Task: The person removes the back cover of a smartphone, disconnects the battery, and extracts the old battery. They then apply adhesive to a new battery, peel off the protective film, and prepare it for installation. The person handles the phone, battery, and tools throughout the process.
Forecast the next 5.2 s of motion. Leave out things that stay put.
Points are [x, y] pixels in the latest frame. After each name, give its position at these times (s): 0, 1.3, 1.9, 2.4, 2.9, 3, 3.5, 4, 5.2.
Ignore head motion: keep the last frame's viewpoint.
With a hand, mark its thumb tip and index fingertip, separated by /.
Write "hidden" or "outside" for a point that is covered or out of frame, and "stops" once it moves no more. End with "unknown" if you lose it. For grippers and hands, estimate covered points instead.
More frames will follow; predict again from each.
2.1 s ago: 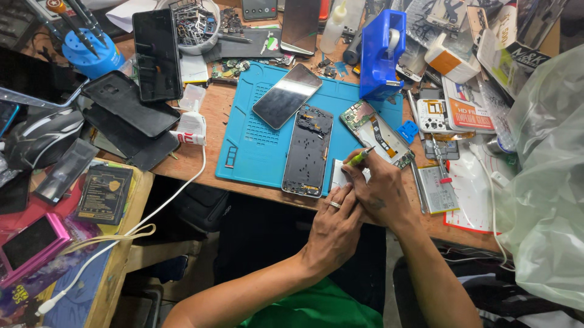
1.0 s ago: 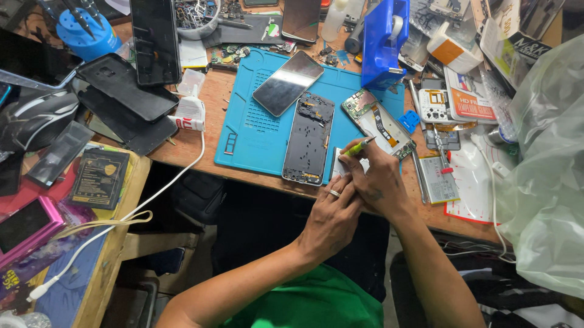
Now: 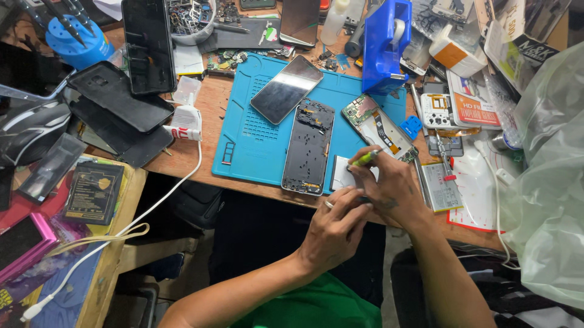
green-handled craft knife: [365, 159] [355, 171] [350, 169] [349, 172] [351, 173] [353, 174] [352, 175] [358, 182] [387, 190]
left hand: [363, 220]/[367, 205] [348, 228]/[355, 204] [349, 229]/[353, 205] [348, 228]/[354, 205] [347, 227]/[353, 206] [346, 229]/[354, 206] [342, 228]/[352, 205] [341, 229]/[353, 207] [359, 225]/[367, 208]
right hand: [355, 168]/[359, 160] [349, 177]/[346, 171] [346, 177]/[344, 172] [345, 181]/[342, 173] [346, 185]/[345, 175] [347, 184]/[348, 175] [346, 184]/[343, 175] [352, 190]/[348, 180] [380, 197]/[378, 185]

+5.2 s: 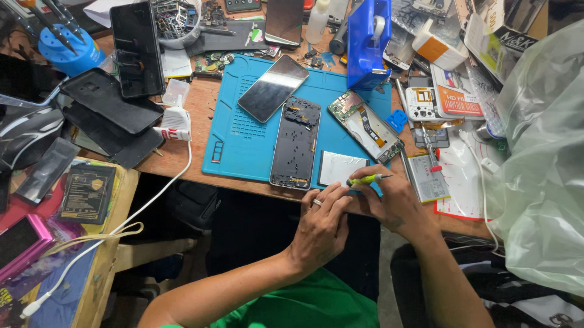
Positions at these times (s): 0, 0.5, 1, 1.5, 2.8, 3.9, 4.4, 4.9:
green-handled craft knife: [367, 179] [370, 183] [382, 182] [378, 182] [364, 157] [361, 147] [369, 152] [364, 155]
left hand: [342, 215]/[348, 198] [341, 213]/[346, 194] [343, 215]/[350, 191] [345, 213]/[355, 185] [344, 213]/[352, 186] [342, 213]/[351, 185] stops
right hand: [361, 188]/[359, 175] [366, 189]/[363, 179] [376, 190]/[373, 177] [372, 188]/[370, 178] [356, 163]/[359, 157] [350, 156]/[354, 149] [358, 160]/[362, 153] [354, 162]/[357, 155]

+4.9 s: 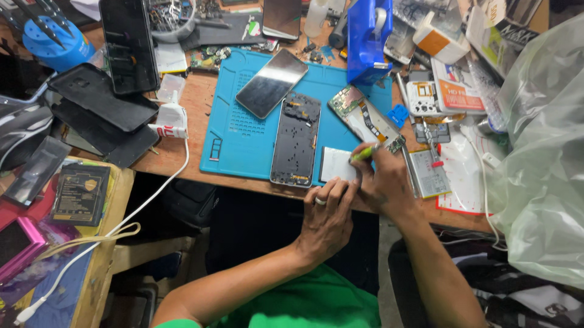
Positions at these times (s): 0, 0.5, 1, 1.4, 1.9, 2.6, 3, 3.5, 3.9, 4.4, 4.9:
green-handled craft knife: [366, 153] [363, 152] [372, 153] [377, 151] [350, 148] [363, 161] [369, 161] [367, 159] [365, 140] stops
left hand: [347, 209]/[354, 180] [347, 211]/[352, 182] [346, 213]/[353, 183] [345, 211]/[354, 183] [348, 216]/[351, 189] [349, 215]/[351, 189] [348, 213]/[352, 187] [349, 216]/[353, 188] [347, 217]/[354, 188] [359, 217]/[363, 199] [342, 309]/[378, 301]
right hand: [356, 160]/[358, 153] [353, 161]/[355, 156] [359, 158]/[365, 152] [362, 156]/[371, 151] [339, 156]/[345, 149] [348, 161]/[356, 156] [353, 163]/[359, 156] [353, 162]/[358, 153] [354, 158]/[373, 134] stops

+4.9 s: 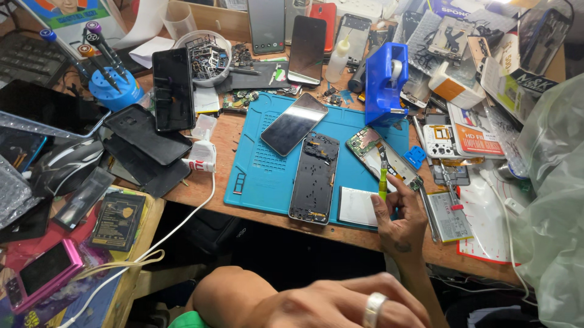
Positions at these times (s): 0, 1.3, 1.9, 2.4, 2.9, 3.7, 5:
green-handled craft knife: [383, 181] [374, 183] [361, 145] [347, 110] [349, 122] stops
silver phone battery: [360, 207] [360, 207] [360, 207] [360, 207] [360, 207] [360, 207] [374, 214]
left hand: outside [311, 186]/[310, 177] [279, 164]/[281, 158] [276, 163]/[279, 158] [275, 163]/[278, 158] [308, 172]/[311, 167] [370, 215]/[379, 201]
right hand: [373, 198]/[390, 177] [367, 200]/[380, 180] [358, 156]/[362, 140] [343, 125]/[351, 116] [349, 133]/[363, 123] [381, 208]/[385, 198] [396, 209]/[401, 199]

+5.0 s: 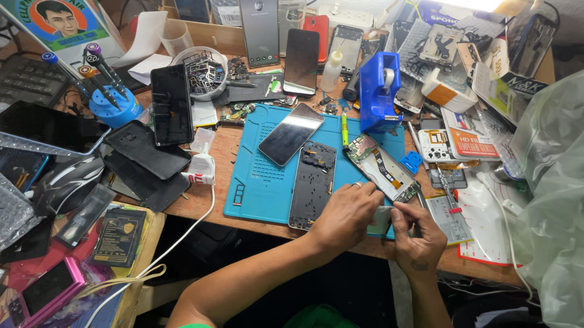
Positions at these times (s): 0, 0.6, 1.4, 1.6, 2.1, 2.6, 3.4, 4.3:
silver phone battery: [372, 219] [374, 201] [387, 197] [399, 191] [399, 201] stops
left hand: [368, 219]/[376, 206] [370, 189]/[375, 194] [382, 196]/[383, 194] [376, 203]/[381, 198] [379, 216]/[379, 217] [383, 208]/[380, 207] [381, 208]/[382, 206] [380, 212]/[380, 215]
right hand: [394, 212]/[398, 203] [392, 214]/[389, 205] [398, 212]/[398, 208] [408, 208]/[407, 206] [398, 216]/[401, 214] [400, 218]/[402, 216] [399, 214]/[402, 211] [397, 217]/[402, 207]

